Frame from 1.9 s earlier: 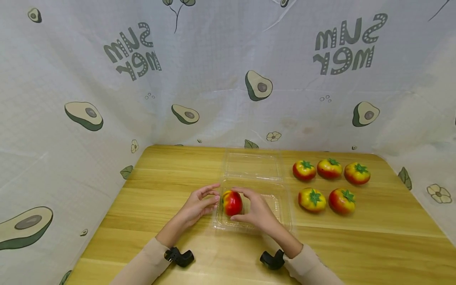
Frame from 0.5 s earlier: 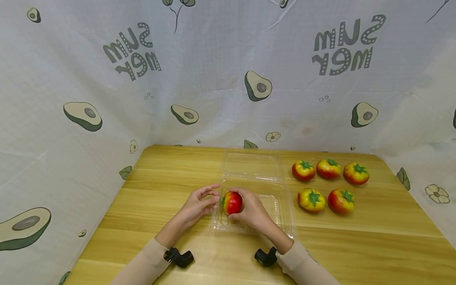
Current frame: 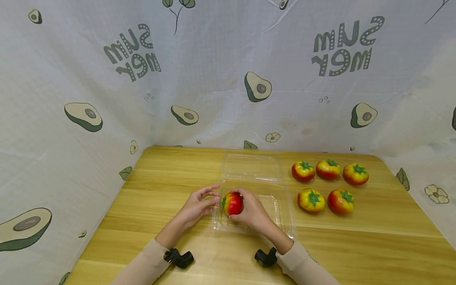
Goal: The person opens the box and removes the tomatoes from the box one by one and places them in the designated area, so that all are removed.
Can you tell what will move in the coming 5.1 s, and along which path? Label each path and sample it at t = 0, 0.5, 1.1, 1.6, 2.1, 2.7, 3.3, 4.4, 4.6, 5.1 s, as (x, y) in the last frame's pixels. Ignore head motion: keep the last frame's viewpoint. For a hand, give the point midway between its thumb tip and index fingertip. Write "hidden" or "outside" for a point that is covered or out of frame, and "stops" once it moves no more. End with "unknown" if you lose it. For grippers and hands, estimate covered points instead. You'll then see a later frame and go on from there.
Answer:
red and yellow tomato: (233, 203) (233, 204) (235, 204) (236, 203) (238, 204) (240, 204) (245, 203) (254, 199) (257, 199) (263, 196)
right hand: (237, 207) (238, 207) (239, 206) (241, 205) (243, 205) (247, 204) (252, 203) (263, 198) (265, 198) (272, 196)

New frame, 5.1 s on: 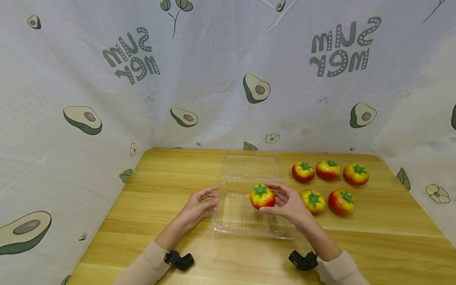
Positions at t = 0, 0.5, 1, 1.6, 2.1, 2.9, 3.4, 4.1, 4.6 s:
red and yellow tomato: (262, 197) (272, 195) (279, 194) (289, 189) (297, 188) (318, 184) (333, 182) (357, 182) (365, 186)
right hand: (272, 197) (281, 195) (289, 193) (300, 188) (309, 186) (330, 183) (346, 180) (373, 182) (380, 185)

